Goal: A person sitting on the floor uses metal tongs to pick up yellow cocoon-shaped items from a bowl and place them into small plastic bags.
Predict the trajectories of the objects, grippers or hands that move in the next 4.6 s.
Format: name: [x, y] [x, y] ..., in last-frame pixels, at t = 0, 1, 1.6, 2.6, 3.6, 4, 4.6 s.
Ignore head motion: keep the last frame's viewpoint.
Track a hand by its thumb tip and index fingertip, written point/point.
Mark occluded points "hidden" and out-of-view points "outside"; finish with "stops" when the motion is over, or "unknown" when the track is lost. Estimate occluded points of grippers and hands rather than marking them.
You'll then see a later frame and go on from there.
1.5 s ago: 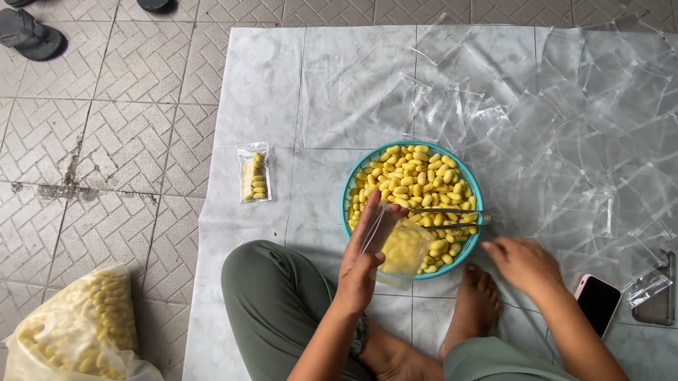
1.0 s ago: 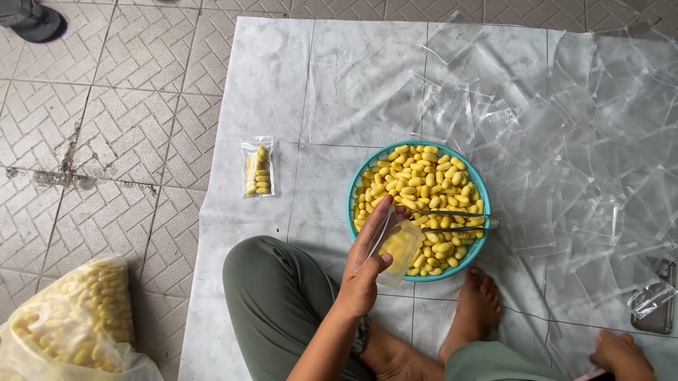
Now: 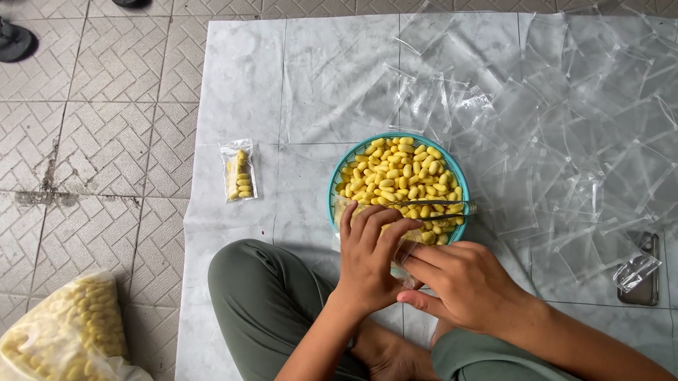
metal tongs: [436, 210] [433, 209] [496, 212] [495, 212] [511, 211] [474, 205] [502, 236]
small clear zip bag: [400, 265] [352, 207] [350, 210] [387, 216] [387, 214] stops
left hand: [424, 269]/[415, 224] [369, 227]/[346, 182] [369, 228]/[339, 190] [399, 234]/[379, 194] [398, 233]/[379, 192] stops
right hand: [397, 296]/[401, 265] [442, 218]/[446, 185] [511, 213]/[511, 198] [500, 223]/[509, 203] [525, 229]/[548, 205] [467, 214]/[482, 194] [515, 261]/[541, 232]

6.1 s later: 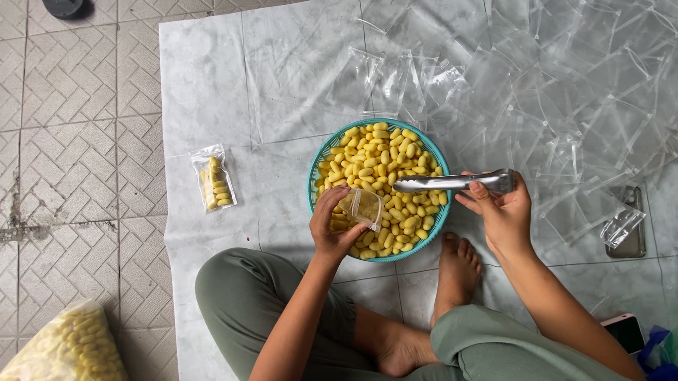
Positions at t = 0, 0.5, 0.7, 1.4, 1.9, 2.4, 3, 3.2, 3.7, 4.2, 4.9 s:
metal tongs: [456, 183] [455, 208] [468, 182] [467, 183] [467, 201] [469, 193] [462, 223] [468, 214] [462, 200] [469, 217] [467, 199]
right hand: [476, 181]/[490, 176] [474, 225]/[494, 198] [483, 196]/[509, 181] [485, 189]/[507, 177] [489, 216]/[511, 195] [474, 205]/[493, 189] [482, 250]/[506, 218] [484, 237]/[509, 210] [466, 211]/[481, 188] [494, 235]/[512, 207] [473, 213]/[489, 195]

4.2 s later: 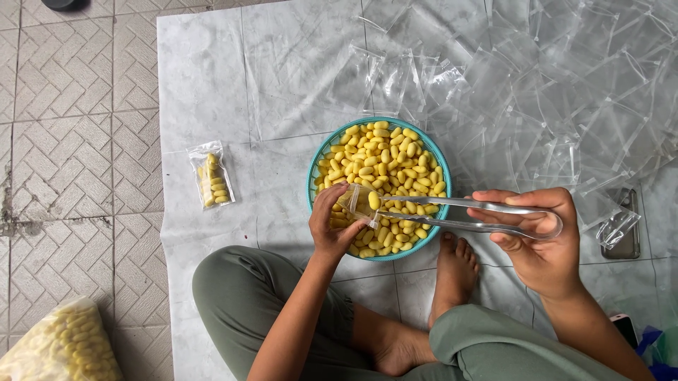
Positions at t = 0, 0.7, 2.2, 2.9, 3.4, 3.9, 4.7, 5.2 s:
metal tongs: [471, 216] [469, 199] [445, 180] [469, 188] [455, 195] [465, 199] [473, 190] [479, 173]
right hand: [496, 234]/[515, 207] [474, 212]/[491, 194] [458, 192]/[477, 173] [487, 198]/[512, 184] [460, 202]/[485, 193] [491, 206]/[518, 195] [499, 193]/[521, 184] [489, 190]/[520, 171]

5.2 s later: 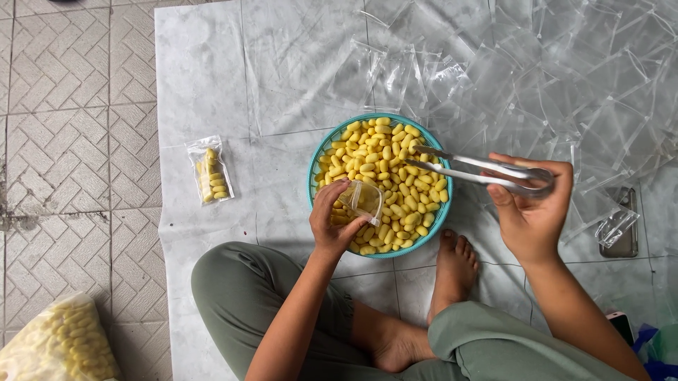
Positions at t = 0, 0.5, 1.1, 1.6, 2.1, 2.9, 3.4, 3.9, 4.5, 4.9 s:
metal tongs: [482, 170] [461, 181] [482, 193] [484, 181] [456, 168] [474, 208] [442, 166] [463, 169] [459, 175] [465, 177]
right hand: [492, 187]/[523, 169] [455, 189]/[477, 174] [502, 210]/[532, 185] [501, 198]/[531, 173] [458, 180]/[479, 161] [499, 224]/[510, 196] [457, 178]/[479, 160] [485, 178]/[503, 160] [474, 186]/[498, 171] [486, 185]/[505, 170]

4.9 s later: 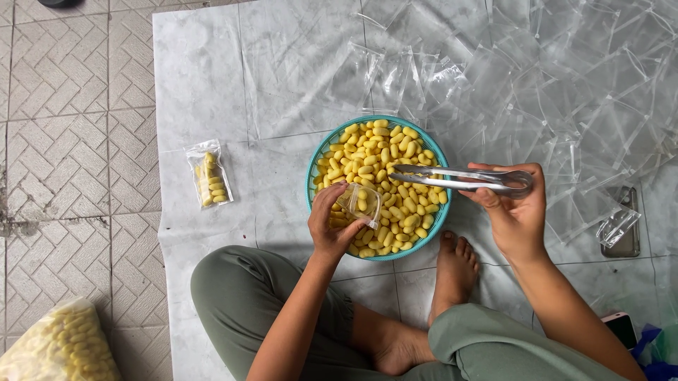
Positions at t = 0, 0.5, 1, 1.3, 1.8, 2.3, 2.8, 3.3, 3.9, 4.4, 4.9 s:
metal tongs: [462, 179] [462, 176] [467, 172] [475, 197] [460, 180] [440, 198] [435, 195] stops
small clear zip bag: [360, 203] [361, 203] [361, 203] [361, 203] [361, 203] [361, 208] [415, 243] [429, 267] [432, 271] [433, 265] [414, 253]
left hand: [370, 220]/[342, 187] [370, 220]/[343, 187] [370, 219]/[343, 187] [369, 219]/[342, 190] [371, 221]/[343, 187] [389, 229]/[338, 178] [454, 263]/[403, 216] [432, 251]/[427, 239] [432, 249]/[428, 248] [437, 257]/[431, 248] [421, 279]/[417, 255]
right hand: [483, 187]/[502, 172] [491, 184]/[503, 164] [481, 182]/[506, 166] [499, 212]/[524, 188] [480, 193]/[499, 175] [448, 211]/[463, 196] [430, 235]/[427, 221] [442, 243]/[435, 246] [438, 251]/[434, 255] [439, 254]/[439, 253] [425, 256]/[420, 223]

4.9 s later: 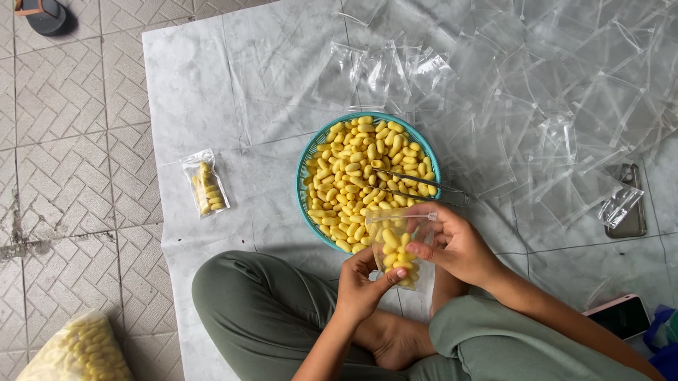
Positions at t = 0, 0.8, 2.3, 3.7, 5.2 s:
small clear zip bag: [398, 247] [408, 236] [234, 177] [228, 170] [233, 171]
empty clear zip bag: hidden hidden hidden [513, 136] [404, 269]
left hand: [405, 272]/[402, 248] [410, 274]/[404, 237] [252, 200]/[220, 179] [241, 175]/[219, 153] [411, 300]/[389, 216]
right hand: [408, 249]/[403, 216] [406, 251]/[406, 227] [430, 225]/[425, 222] [507, 172]/[505, 171] [421, 302]/[394, 254]

